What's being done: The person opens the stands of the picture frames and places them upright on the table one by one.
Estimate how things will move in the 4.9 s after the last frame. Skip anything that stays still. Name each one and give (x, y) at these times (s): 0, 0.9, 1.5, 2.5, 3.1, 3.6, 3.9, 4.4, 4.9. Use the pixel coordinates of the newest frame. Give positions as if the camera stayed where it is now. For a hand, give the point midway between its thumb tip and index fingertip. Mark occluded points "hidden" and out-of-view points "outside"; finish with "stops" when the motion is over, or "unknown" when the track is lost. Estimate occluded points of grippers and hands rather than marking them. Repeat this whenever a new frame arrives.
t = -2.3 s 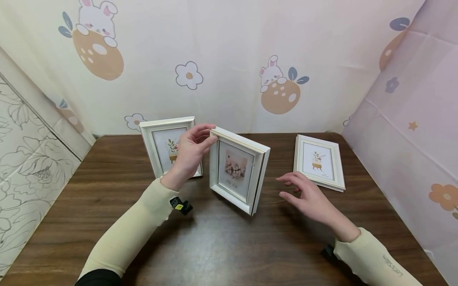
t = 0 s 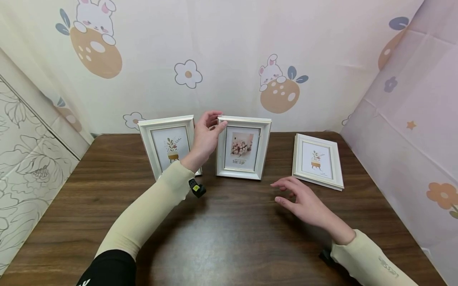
left hand: (231, 117) (222, 124) (231, 162) (221, 190) (212, 195) (198, 194) (196, 192) (197, 188) (200, 189)
right hand: (282, 193) (294, 181) (317, 162) (339, 144) (342, 142) (343, 146) (345, 147) (346, 147) (344, 143)

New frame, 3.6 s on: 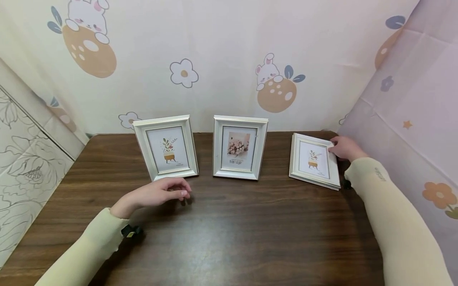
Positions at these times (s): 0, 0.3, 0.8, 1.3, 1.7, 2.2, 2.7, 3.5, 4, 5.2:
white picture frame with potted plant print: (314, 160) (314, 160) (315, 159) (314, 158) (315, 157) (316, 157) (314, 156) (316, 153) (316, 155) (314, 170)
left hand: (194, 195) (192, 192) (193, 188) (196, 189) (200, 188) (202, 187) (201, 176) (208, 179) (207, 183) (209, 187)
right hand: (340, 146) (342, 146) (343, 147) (341, 143) (342, 140) (346, 138) (346, 133) (348, 125) (352, 128) (354, 136)

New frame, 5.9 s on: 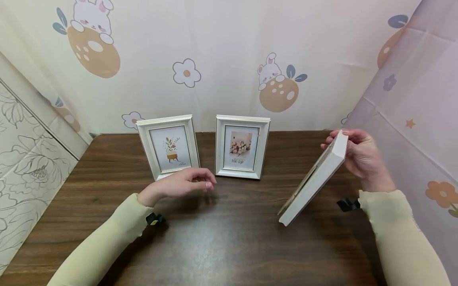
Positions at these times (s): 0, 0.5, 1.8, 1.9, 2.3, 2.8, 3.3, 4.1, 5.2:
white picture frame with potted plant print: (315, 178) (318, 182) (308, 184) (308, 184) (310, 186) (313, 192) (316, 193) (332, 178) hidden
left hand: (220, 185) (235, 195) (283, 226) (283, 225) (279, 221) (271, 215) (269, 213) (242, 204) unknown
right hand: (350, 136) (346, 133) (336, 137) (336, 137) (340, 140) (337, 145) (343, 146) (370, 141) unknown

